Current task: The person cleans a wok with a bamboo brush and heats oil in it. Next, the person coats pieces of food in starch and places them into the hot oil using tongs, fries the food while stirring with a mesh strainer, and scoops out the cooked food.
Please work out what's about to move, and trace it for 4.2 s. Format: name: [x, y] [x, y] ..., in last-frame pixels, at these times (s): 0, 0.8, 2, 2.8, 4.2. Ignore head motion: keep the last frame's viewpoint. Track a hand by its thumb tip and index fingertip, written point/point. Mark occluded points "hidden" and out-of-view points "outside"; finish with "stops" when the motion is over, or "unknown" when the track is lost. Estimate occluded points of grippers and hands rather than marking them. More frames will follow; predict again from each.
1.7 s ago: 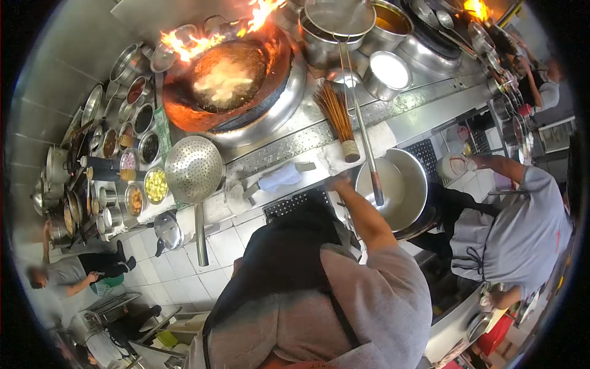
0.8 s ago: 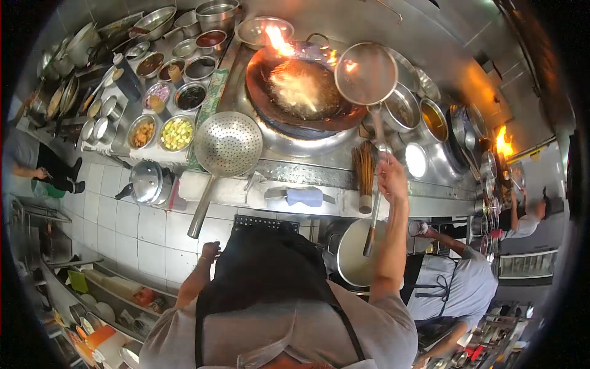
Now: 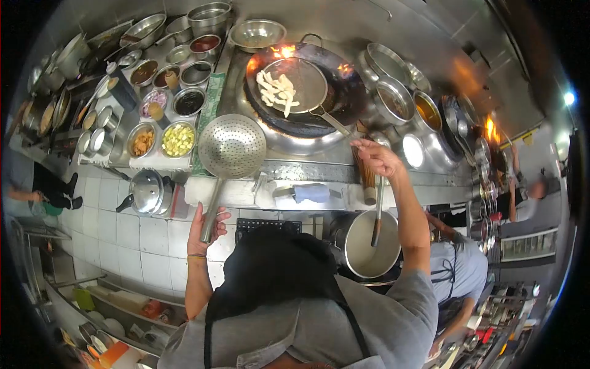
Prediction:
wire mesh strainer: [297, 87] [245, 94] [295, 75] [367, 60] [299, 84]
perforated steel skimmer: [231, 149] [236, 136] [234, 149] stops
pale fried food strips: [277, 91] [239, 141] [239, 153] stops
left hand: [203, 205]/[221, 211] [212, 201]/[222, 197] [221, 178]/[220, 169] [320, 144]/[318, 136] [331, 132]/[325, 128]
right hand: [363, 148]/[355, 143] [350, 189]/[341, 174] [331, 129]/[329, 129] [386, 144]/[384, 134] [367, 147]/[358, 141]

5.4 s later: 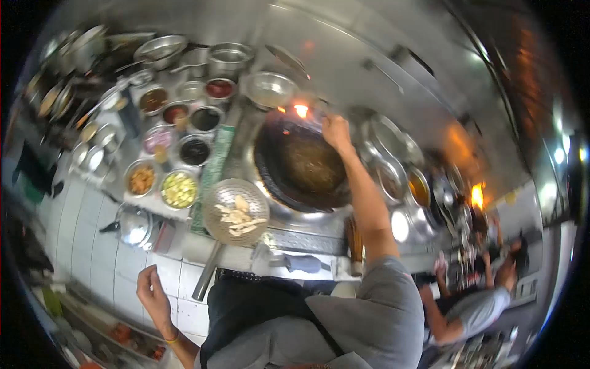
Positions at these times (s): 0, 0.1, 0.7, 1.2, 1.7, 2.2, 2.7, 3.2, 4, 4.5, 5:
wire mesh strainer: [289, 62] [316, 63] [398, 175] stops
long-handled steel ladle: [364, 262] [364, 262] [364, 262] [370, 257] [331, 262] [261, 271] [269, 293] outside outside outside outside
pale fried food strips: [239, 217] [239, 217] [239, 217] [239, 217] [239, 216] [234, 199] [257, 239] [381, 343] outside outside hidden
left hand: [154, 273]/[156, 269] [159, 265]/[161, 261] [255, 248]/[255, 245] [219, 263]/[215, 256] [222, 283]/[224, 283] [224, 301]/[220, 293] [223, 286]/[218, 287] [220, 271]/[230, 279] [260, 314]/[253, 317] [267, 330]/[259, 328] [224, 326]/[221, 328]
right hand: [326, 120]/[326, 121] [350, 139]/[347, 138] [407, 240]/[398, 234] [360, 285]/[365, 281] [312, 330]/[314, 327] [259, 316]/[256, 310] [282, 338]/[271, 332] outside outside outside outside

